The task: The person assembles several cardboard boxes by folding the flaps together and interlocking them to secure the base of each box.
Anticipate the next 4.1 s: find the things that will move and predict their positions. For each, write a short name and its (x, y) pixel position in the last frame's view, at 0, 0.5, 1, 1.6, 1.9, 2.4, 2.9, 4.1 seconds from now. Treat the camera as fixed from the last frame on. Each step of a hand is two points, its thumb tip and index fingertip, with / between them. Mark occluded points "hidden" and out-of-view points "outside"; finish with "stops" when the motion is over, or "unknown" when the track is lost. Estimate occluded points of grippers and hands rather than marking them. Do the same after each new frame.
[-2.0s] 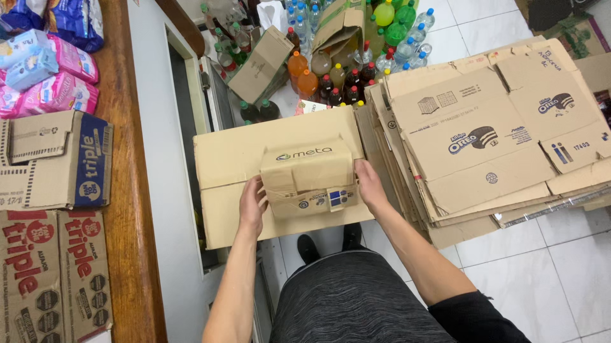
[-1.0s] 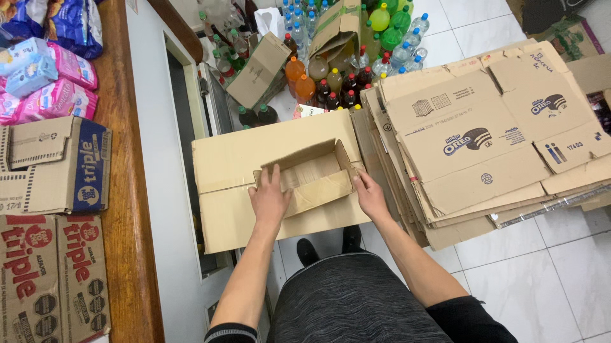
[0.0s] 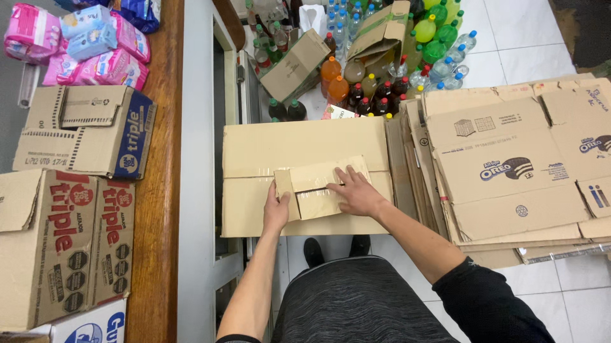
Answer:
small meta cardboard box: (322, 189) (328, 194) (332, 198) (333, 189) (336, 188) (331, 132) (249, 181) outside
left hand: (289, 192)/(275, 178) (294, 213)/(298, 201) (316, 201)/(314, 174) (317, 197)/(300, 178) (309, 197)/(297, 192) (302, 159)/(279, 150) (242, 245)/(205, 245) outside
right hand: (342, 206)/(327, 185) (342, 227)/(329, 200) (340, 228)/(332, 204) (345, 202)/(347, 179) (367, 194)/(374, 192) (376, 133)/(375, 143) (296, 149)/(304, 154) outside

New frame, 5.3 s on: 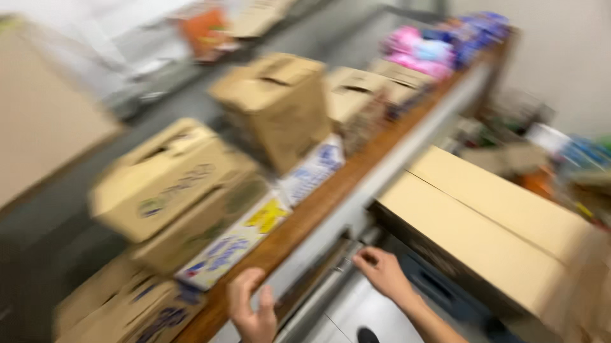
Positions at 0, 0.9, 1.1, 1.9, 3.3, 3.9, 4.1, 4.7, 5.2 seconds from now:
Oreo cardboard box: outside outside outside outside (548, 161) (557, 151) (534, 159) (517, 160) (508, 163)
left hand: (264, 288)/(262, 275) (610, 312)/(579, 292) outside/(582, 282) (523, 215)/(515, 211) (462, 183)/(468, 180) (474, 198)/(477, 195) (476, 208)/(486, 189) (468, 179)/(469, 160) (428, 162)/(434, 144)
right hand: (355, 258)/(357, 262) outside outside outside (569, 259)/outside (596, 238)/outside (574, 246)/(583, 218) (517, 220)/(522, 214) (503, 203)/(508, 175)

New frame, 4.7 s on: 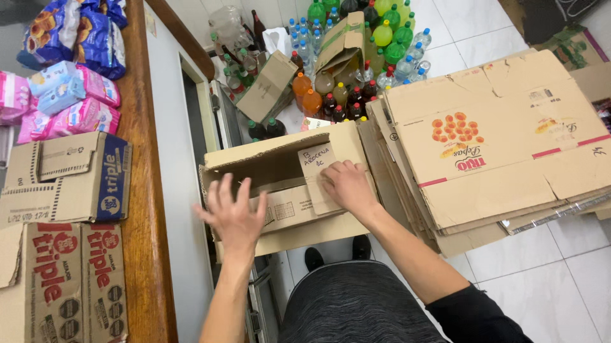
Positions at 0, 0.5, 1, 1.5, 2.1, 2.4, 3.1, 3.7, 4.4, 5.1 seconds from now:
Oreo cardboard box: (277, 186) (280, 189) (292, 186) (303, 183) (309, 181) (301, 182) (304, 159) (302, 174) (299, 182) (299, 184)
left hand: (261, 194)/(245, 179) (214, 223)/(199, 194) (232, 227)/(242, 209) (274, 191)/(273, 169) (289, 201)/(281, 174) (248, 174)/(232, 167) (244, 186)/(242, 177) (284, 224)/(269, 200) (290, 193)/(272, 166) (248, 220)/(232, 190)
right hand: (323, 184)/(321, 175) (303, 182)/(283, 157) (304, 224)/(290, 197) (304, 226)/(292, 200) (299, 216)/(292, 188) (359, 151)/(375, 137) (373, 152)/(359, 152) (375, 177)/(365, 168) (339, 195)/(335, 188) (318, 200)/(301, 179)

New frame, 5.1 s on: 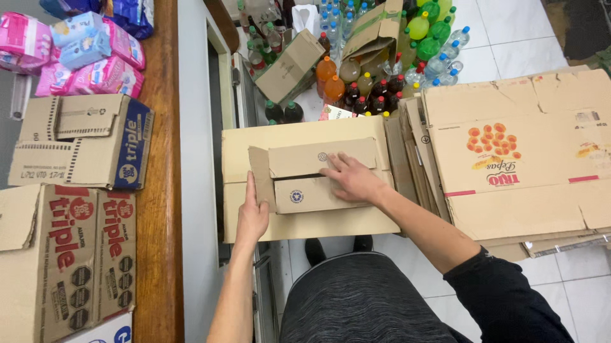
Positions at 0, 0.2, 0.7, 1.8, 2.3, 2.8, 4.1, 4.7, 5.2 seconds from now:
Oreo cardboard box: (320, 175) (320, 175) (313, 182) (320, 177) (331, 177) (334, 173) (51, 121) (24, 154) (35, 172)
left hand: (264, 206)/(251, 173) (264, 207)/(266, 181) (274, 186)/(268, 182) (305, 181)/(292, 160) (294, 188)/(278, 173) (286, 192)/(274, 184) (115, 277)/outside (95, 248)/outside (119, 243)/(32, 272)
right hand: (335, 193)/(320, 170) (317, 208)/(312, 176) (327, 223)/(317, 207) (321, 201)/(319, 174) (368, 169)/(381, 160) (373, 168)/(384, 160) (39, 53)/(24, 24) outside outside

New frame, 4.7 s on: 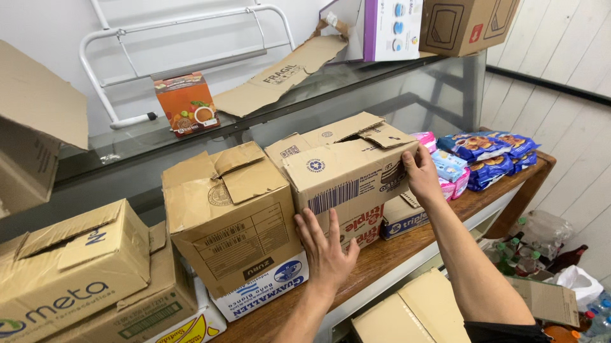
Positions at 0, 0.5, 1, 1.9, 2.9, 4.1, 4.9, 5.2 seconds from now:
Oreo cardboard box: (344, 170) (334, 177) (307, 189) stops
left hand: (354, 240)/(330, 210) (358, 251)/(337, 220) outside outside outside (441, 286)/(425, 242) (456, 337)/(460, 336) outside
right hand: (405, 151)/(406, 142) (393, 157)/(396, 144) (482, 318)/(474, 312) unknown

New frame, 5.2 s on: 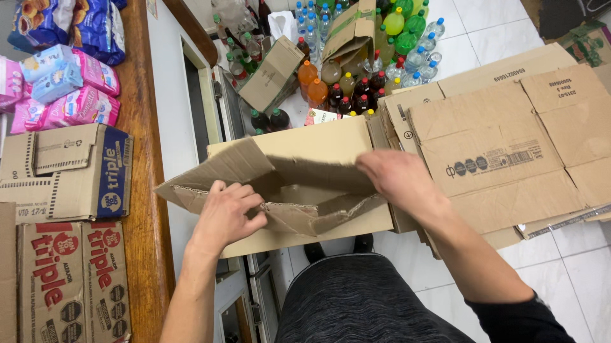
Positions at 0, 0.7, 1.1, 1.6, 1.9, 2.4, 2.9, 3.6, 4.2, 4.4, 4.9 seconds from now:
Trio Pepas cardboard box: (282, 191) (290, 178) (287, 175) (281, 173) (282, 170) (285, 171) (278, 167) (291, 165) (293, 165) (297, 165) (299, 150)
left hand: (262, 211)/(256, 211) (287, 194)/(284, 181) (304, 197)/(289, 148) (285, 189)/(270, 150) (231, 198)/(199, 172) (217, 205)/(225, 189) (232, 187)/(238, 174) (266, 158)/(269, 151) (247, 169)/(240, 171) (225, 172)/(233, 169) (261, 210)/(248, 185)
right hand: (360, 169)/(362, 166) (352, 155)/(387, 118) (346, 172)/(353, 155) (324, 175)/(315, 147) (325, 168)/(296, 126) (279, 211)/(272, 173) (289, 207)/(281, 192) (286, 204)/(270, 172) (336, 140)/(347, 133) (360, 135)/(355, 135) (368, 164)/(364, 149)

